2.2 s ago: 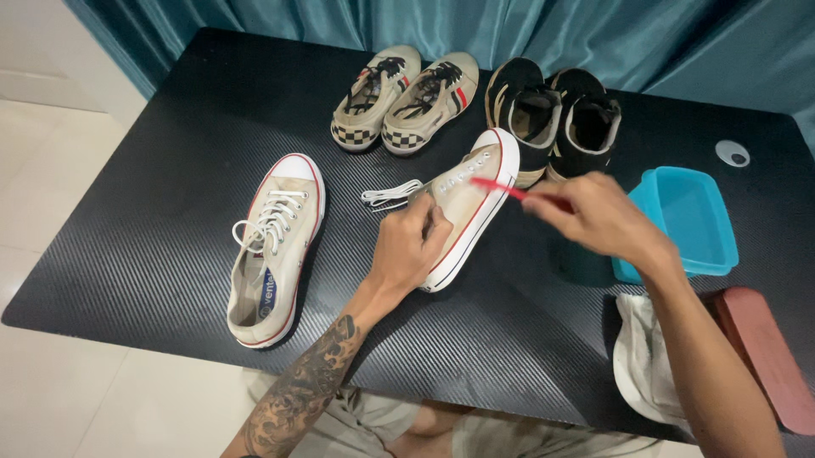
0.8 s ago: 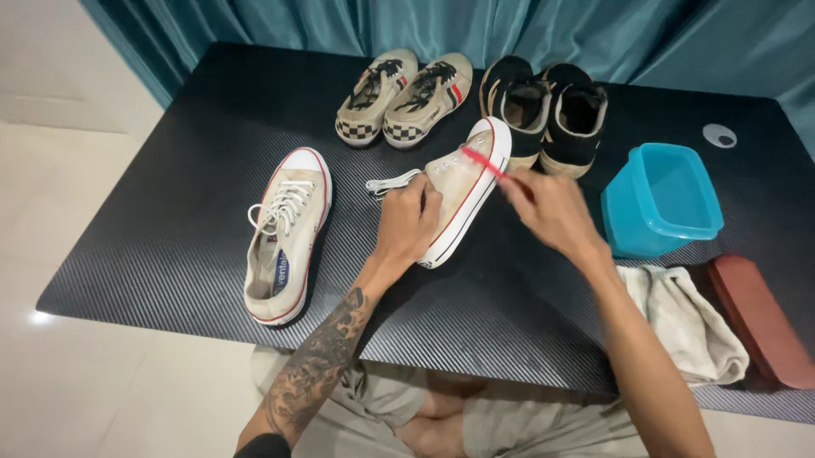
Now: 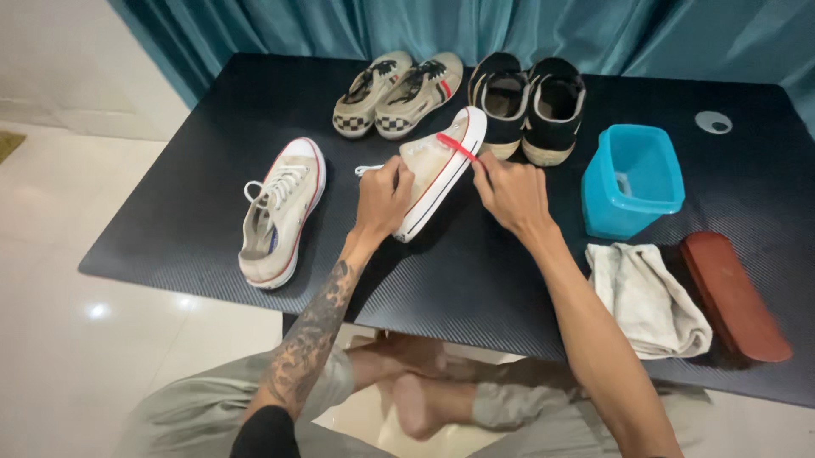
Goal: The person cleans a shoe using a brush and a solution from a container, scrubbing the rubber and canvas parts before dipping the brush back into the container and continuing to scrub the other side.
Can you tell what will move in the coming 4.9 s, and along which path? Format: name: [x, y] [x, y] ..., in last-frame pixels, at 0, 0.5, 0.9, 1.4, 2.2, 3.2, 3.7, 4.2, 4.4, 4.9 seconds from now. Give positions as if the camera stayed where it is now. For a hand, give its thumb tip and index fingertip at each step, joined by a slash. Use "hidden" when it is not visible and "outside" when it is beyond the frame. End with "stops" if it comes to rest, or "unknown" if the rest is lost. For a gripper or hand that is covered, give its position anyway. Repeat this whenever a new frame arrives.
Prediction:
red toothbrush: [463, 151] [460, 153] [461, 152] [461, 151] [467, 166] [458, 185] [459, 196] [464, 198] [464, 204] [470, 195]
left hand: [407, 169]/[404, 180] [409, 169]/[406, 180] [411, 171]/[408, 182] [412, 169]/[410, 181] [409, 170]/[410, 187] [392, 170]/[402, 193] [390, 167]/[402, 196] [391, 169]/[402, 196] stops
right hand: [474, 165]/[486, 170] [470, 166]/[482, 168] [471, 165]/[482, 169] [473, 167]/[482, 167] [475, 180]/[473, 178] [468, 195]/[458, 193] [469, 204]/[461, 200] [476, 210]/[466, 205] [473, 215]/[463, 211] [477, 207]/[472, 200]

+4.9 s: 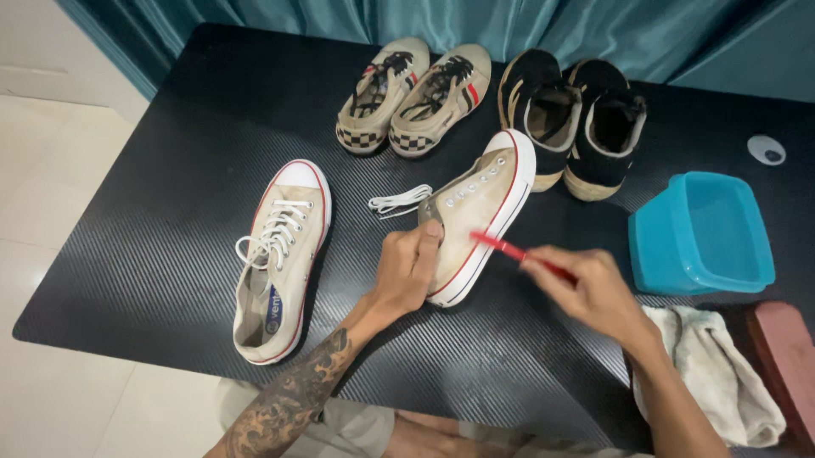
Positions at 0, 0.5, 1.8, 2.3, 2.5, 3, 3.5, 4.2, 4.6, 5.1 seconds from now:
red toothbrush: [517, 253] [517, 244] [513, 243] [583, 241] [778, 234] [767, 262] [756, 287] [511, 252] [508, 246] [511, 256]
left hand: [429, 226]/[434, 254] [430, 226]/[433, 258] [430, 227]/[430, 267] [442, 235]/[427, 269] [436, 238]/[422, 271] [435, 242]/[436, 268] [430, 246]/[433, 274] [433, 254]/[432, 287] [444, 242]/[430, 276] [441, 245]/[435, 274]
right hand: [527, 271]/[519, 260] [529, 263]/[517, 250] [524, 259]/[512, 252] [595, 265]/[587, 262] [787, 248]/[784, 256] [697, 246]/[733, 249] [769, 347]/[777, 294] [522, 265]/[523, 267] [517, 262]/[514, 260] [520, 270]/[511, 267]

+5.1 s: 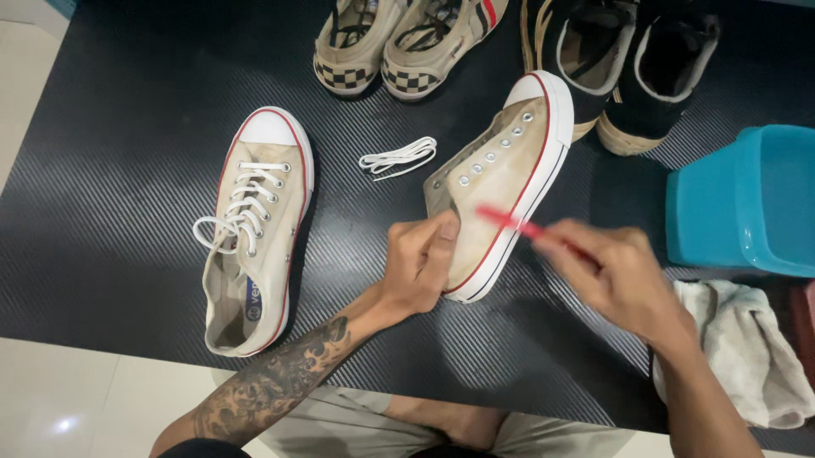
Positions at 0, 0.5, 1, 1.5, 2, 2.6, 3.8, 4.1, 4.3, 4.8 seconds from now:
red toothbrush: [532, 232] [536, 230] [537, 220] [546, 215] [546, 214] [537, 224] [539, 236] [526, 248] [530, 232] [549, 209]
left hand: [450, 225]/[441, 257] [452, 219]/[441, 254] [459, 214]/[446, 242] [458, 215]/[448, 241] [451, 215]/[456, 236] [449, 211]/[455, 241] [451, 217]/[460, 233] [454, 218]/[467, 227] [453, 216]/[463, 235] [452, 215]/[461, 239]
right hand: [543, 251]/[532, 245] [544, 249]/[542, 249] [545, 243]/[532, 226] [554, 237]/[546, 222] [554, 235]/[538, 223] [545, 241]/[530, 240] [549, 251]/[536, 249] [534, 262]/[519, 261] [537, 246]/[521, 243] [559, 228]/[537, 219]

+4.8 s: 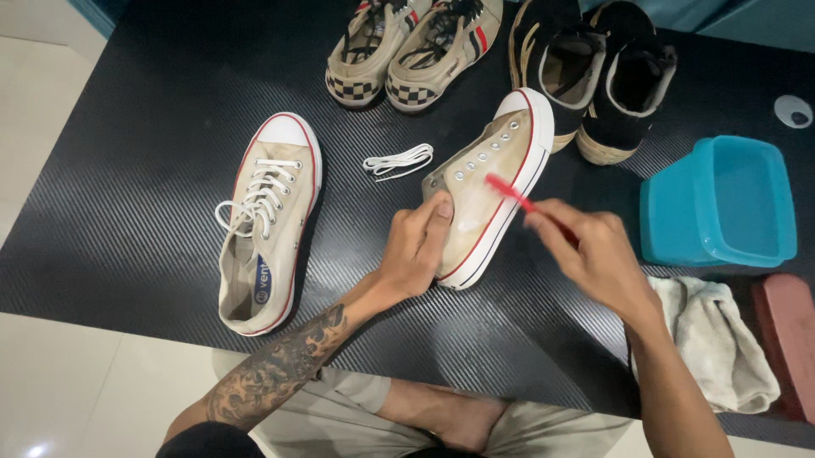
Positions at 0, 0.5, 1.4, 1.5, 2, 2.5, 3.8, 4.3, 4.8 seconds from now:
red toothbrush: [527, 205] [532, 204] [491, 256] [498, 234] [501, 227] [502, 226] [516, 241] [517, 238] [515, 234]
left hand: [442, 207]/[450, 230] [439, 207]/[448, 228] [418, 204]/[457, 229] [417, 204]/[460, 228] [420, 207]/[456, 233] [420, 206]/[457, 231] [427, 203]/[450, 234] stops
right hand: [535, 221]/[517, 214] [542, 220]/[527, 208] [500, 264]/[482, 258] [512, 245]/[493, 234] [509, 239]/[495, 229] [513, 237]/[496, 228] [530, 252]/[519, 238] [536, 239]/[525, 236] [535, 233]/[523, 231]

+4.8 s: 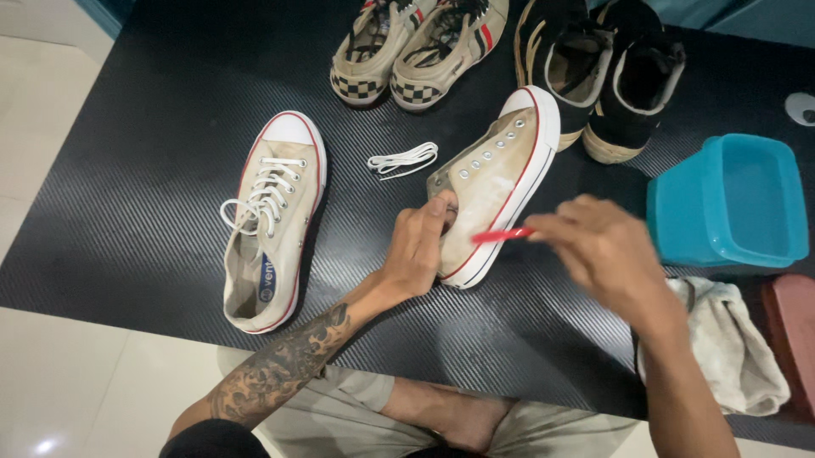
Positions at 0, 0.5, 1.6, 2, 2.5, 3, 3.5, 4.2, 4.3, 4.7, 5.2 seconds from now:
red toothbrush: [521, 233] [514, 236] [505, 240] [518, 225] [538, 208] [553, 197] [565, 174] [546, 183] [558, 160] [548, 184] [544, 192]
right hand: [541, 232]/[529, 230] [532, 236]/[527, 230] [523, 236]/[512, 241] [534, 233]/[519, 236] [552, 225]/[541, 219] [564, 217]/[557, 208] [578, 189]/[571, 184] [550, 195]/[542, 196] [562, 179]/[561, 180] [556, 199]/[553, 213] [556, 208]/[544, 210]

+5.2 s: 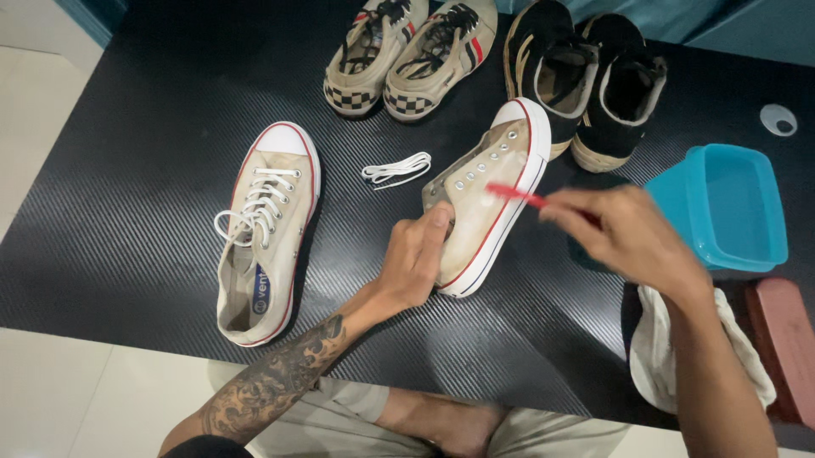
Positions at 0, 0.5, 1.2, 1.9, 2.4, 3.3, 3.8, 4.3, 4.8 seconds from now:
red toothbrush: [536, 201] [534, 220] [519, 235] [512, 236] [508, 244] [581, 215] [708, 202] [728, 202] [752, 202]
left hand: [440, 215]/[451, 242] [442, 215]/[452, 241] [442, 216]/[453, 242] [436, 215]/[458, 235] [440, 218]/[462, 235] [437, 217]/[456, 231] [448, 210]/[469, 232] [448, 209]/[469, 233] [449, 212]/[463, 237]
right hand: [548, 217]/[536, 219] [543, 238]/[528, 232] [525, 253]/[509, 247] [525, 248]/[506, 240] [520, 257]/[501, 248] [590, 229]/[574, 219] [714, 197]/[734, 218] [710, 211]/[717, 210] [768, 210]/[782, 213]

